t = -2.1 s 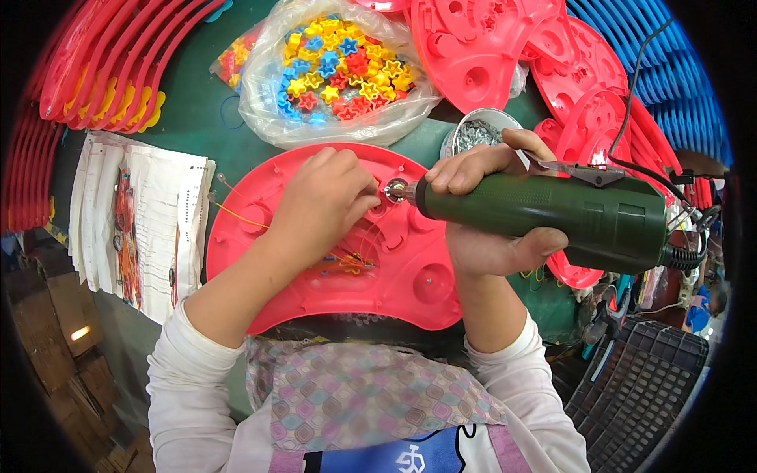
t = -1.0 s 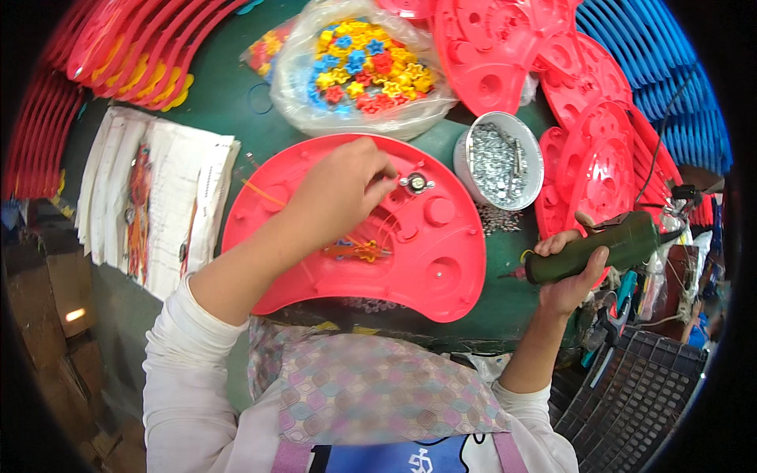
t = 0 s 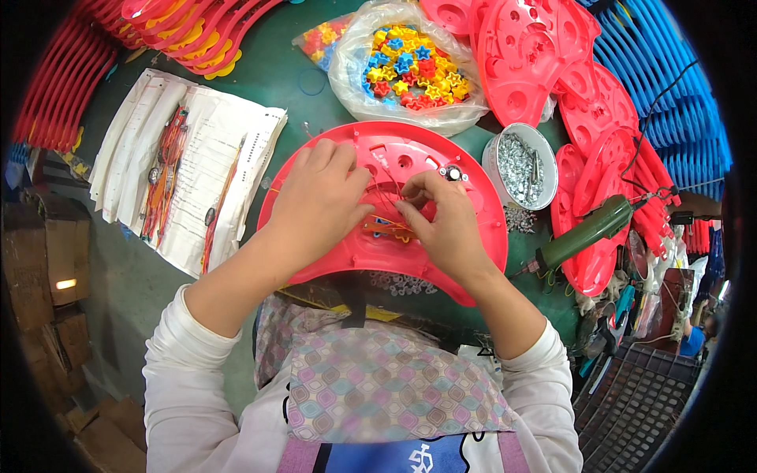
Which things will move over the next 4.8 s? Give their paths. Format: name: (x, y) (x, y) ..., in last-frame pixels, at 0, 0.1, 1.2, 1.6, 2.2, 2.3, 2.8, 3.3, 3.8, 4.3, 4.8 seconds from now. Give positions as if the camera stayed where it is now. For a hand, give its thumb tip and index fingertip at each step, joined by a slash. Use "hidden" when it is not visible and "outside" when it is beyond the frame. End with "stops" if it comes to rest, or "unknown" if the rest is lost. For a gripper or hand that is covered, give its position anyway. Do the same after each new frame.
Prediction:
red crescent plastic tray: (384, 207) (384, 207) (384, 207) (384, 207) (384, 207) (384, 207) (384, 207) (384, 207) (385, 209) outside outside
red crescent plastic tray: (524, 53) (524, 53) (524, 53) (524, 53) (524, 53) (524, 53) (524, 53) (524, 53) (524, 53) (524, 53) (543, 34)
brown circuit board with wires: (388, 228) (391, 229) (393, 230) (395, 231) (396, 231) (397, 232) (395, 233) (396, 232) (390, 231) hidden outside
left hand: (370, 199)/(362, 181) (379, 205)/(368, 194) (365, 185)/(361, 167) (362, 196)/(353, 168) (371, 193)/(374, 168) (382, 189)/(386, 162) (391, 185)/(398, 163) (387, 188)/(401, 162) (263, 222)/(263, 192) (115, 8)/(103, 0) (141, 9)/(136, 7)
right hand: (398, 208)/(406, 196) (402, 204)/(411, 193) (388, 186)/(383, 171) (378, 176)/(376, 170) (412, 165)/(410, 156) (409, 166)/(406, 158) (424, 171)/(422, 156) (438, 188)/(440, 183) (431, 198)/(434, 190) (481, 187)/(488, 155) (508, 119)/(525, 98)

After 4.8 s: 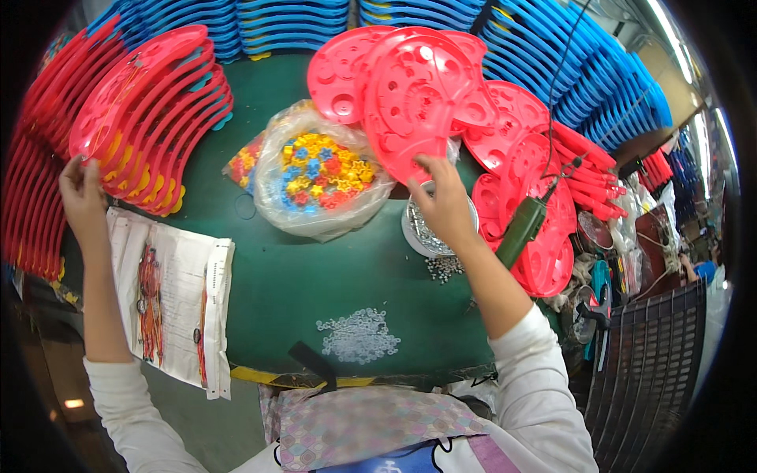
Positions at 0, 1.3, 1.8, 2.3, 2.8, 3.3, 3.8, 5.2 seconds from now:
red crescent plastic tray: (412, 101) (343, 94) (343, 94) (343, 94) (343, 94) (318, 125) (332, 275) (339, 294)
yellow plastic flower: hidden (396, 142) (267, 304) (266, 326) (269, 328) (269, 328) hidden hidden
turquoise plastic flower: hidden (448, 140) (448, 140) (448, 140) (431, 131) (420, 240) (421, 321) hidden
left hand: (97, 158)/(92, 153) (350, 184)/(338, 154) (269, 313)/(265, 280) (263, 333)/(258, 302) (299, 273)/(293, 245) (290, 162)/(299, 156) (186, 283)/(202, 271) (267, 319)/(248, 301)
right hand: (415, 182)/(424, 157) (369, 169)/(371, 161) (408, 142)/(408, 144) (450, 152)/(443, 146) (428, 145)/(429, 123) (439, 223)/(432, 213) (460, 258)/(436, 237) (436, 304)/(442, 272)

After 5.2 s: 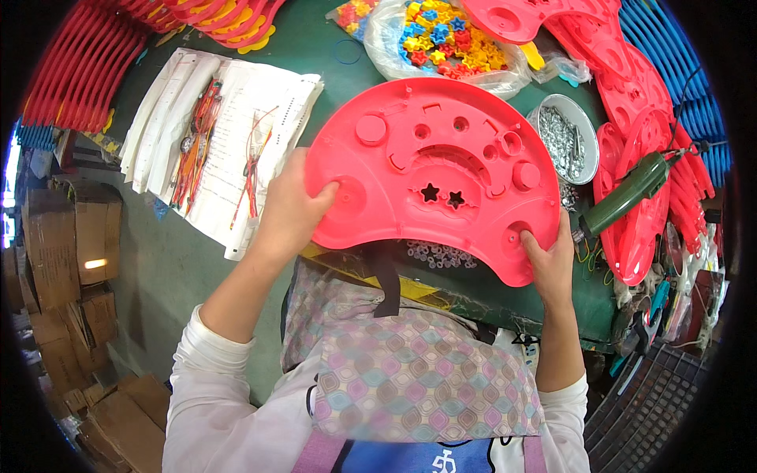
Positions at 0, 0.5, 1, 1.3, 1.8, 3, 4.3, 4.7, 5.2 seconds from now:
blue star button: hidden hidden hidden hidden (442, 73) (430, 194) stops
yellow star button: hidden hidden hidden hidden (457, 115) (455, 196) stops
left hand: (335, 183)/(318, 157) (341, 180)/(326, 147) (419, 140)/(415, 128) (394, 59)/(394, 49) (436, 82)/(432, 69) (404, 289)/(419, 275) (421, 272)/(418, 270) (420, 267)/(418, 251) (423, 194)/(425, 186)
right hand: (525, 233)/(542, 200) (525, 230)/(550, 188) (489, 101)/(486, 85) (429, 69)/(431, 58) (458, 131)/(461, 107) (461, 202)/(459, 185) (442, 274)/(447, 265) (452, 270)/(458, 263) (461, 202)/(459, 194)

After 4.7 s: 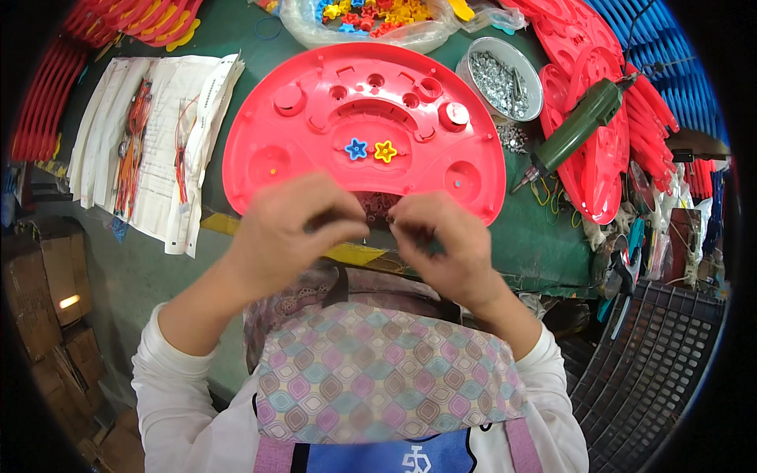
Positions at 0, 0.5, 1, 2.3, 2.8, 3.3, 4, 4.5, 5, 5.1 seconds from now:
green electric screwdriver: (578, 127) (578, 127) (578, 127) (578, 127) (578, 127) (578, 127) (578, 127) (575, 118) (567, 187) (527, 227)
brown circuit board with wires: hidden hidden hidden hidden (178, 144) (100, 71) (375, 154) stops
left hand: (355, 227)/(350, 209) (353, 154)/(354, 145) (351, 150)/(353, 142) (345, 147)/(345, 132) (186, 135)/(173, 142) (113, 88)/(116, 94) (361, 159)/(365, 145) (357, 163)/(364, 148) (364, 163)/(368, 149) (366, 159)/(368, 150)
right hand: (394, 226)/(396, 216) (396, 157)/(392, 148) (392, 154)/(393, 145) (389, 204)/(397, 190) (382, 217)/(388, 204) (365, 231)/(365, 217) (573, 158)/(600, 152) (560, 133)/(581, 118) (580, 220)/(532, 104) (544, 282)/(468, 139)

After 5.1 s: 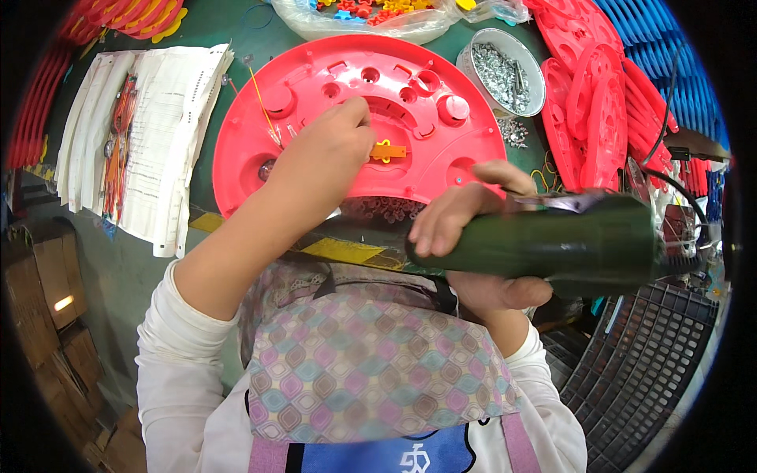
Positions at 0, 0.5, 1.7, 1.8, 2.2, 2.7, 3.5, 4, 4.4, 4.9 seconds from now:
green electric screwdriver: (538, 240) (561, 245) (551, 127) (547, 126) (524, 117) (587, 198) (590, 259) (620, 250) (605, 155) (566, 114)
brown circuit board with wires: (376, 151) (378, 152) (374, 154) (371, 153) (371, 154) (379, 140) (374, 138) (374, 138) (392, 140) (397, 144)
left hand: (365, 153)/(366, 144) (361, 153)/(370, 144) (366, 166)/(372, 140) (363, 164)/(372, 134) (364, 161)/(374, 130) (365, 146)/(372, 119) (401, 219)/(402, 206) (398, 213)/(405, 198) (396, 158)/(402, 134) (393, 154)/(391, 141)
right hand: (553, 297)/(477, 140) (608, 316)/(541, 136) (584, 262)/(499, 67) (577, 255)/(492, 66) (534, 207)/(438, 61) (610, 321)/(545, 126) (593, 348)/(569, 170) (615, 342)/(597, 149) (607, 245)/(533, 72) (575, 205)/(484, 62)

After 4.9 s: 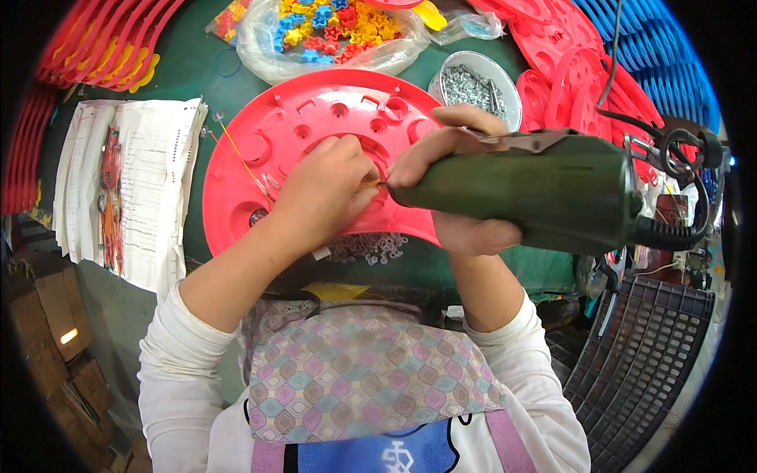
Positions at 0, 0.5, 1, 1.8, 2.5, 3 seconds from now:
green electric screwdriver: (515, 189) (507, 288) (532, 301) (465, 198) (591, 235) (560, 185)
brown circuit board with wires: (371, 184) (368, 182) (368, 182) (330, 185) (345, 190) (345, 190)
left hand: (369, 193)/(366, 181) (373, 232)/(367, 215) (370, 256)/(370, 247) (321, 190)/(316, 182) (285, 192)/(280, 162) (289, 242)/(286, 229)
right hand: (528, 265)/(445, 105) (527, 361)/(468, 212) (561, 377)/(522, 222) (482, 269)/(386, 95) (623, 291)/(578, 149) (596, 194)/(611, 182)

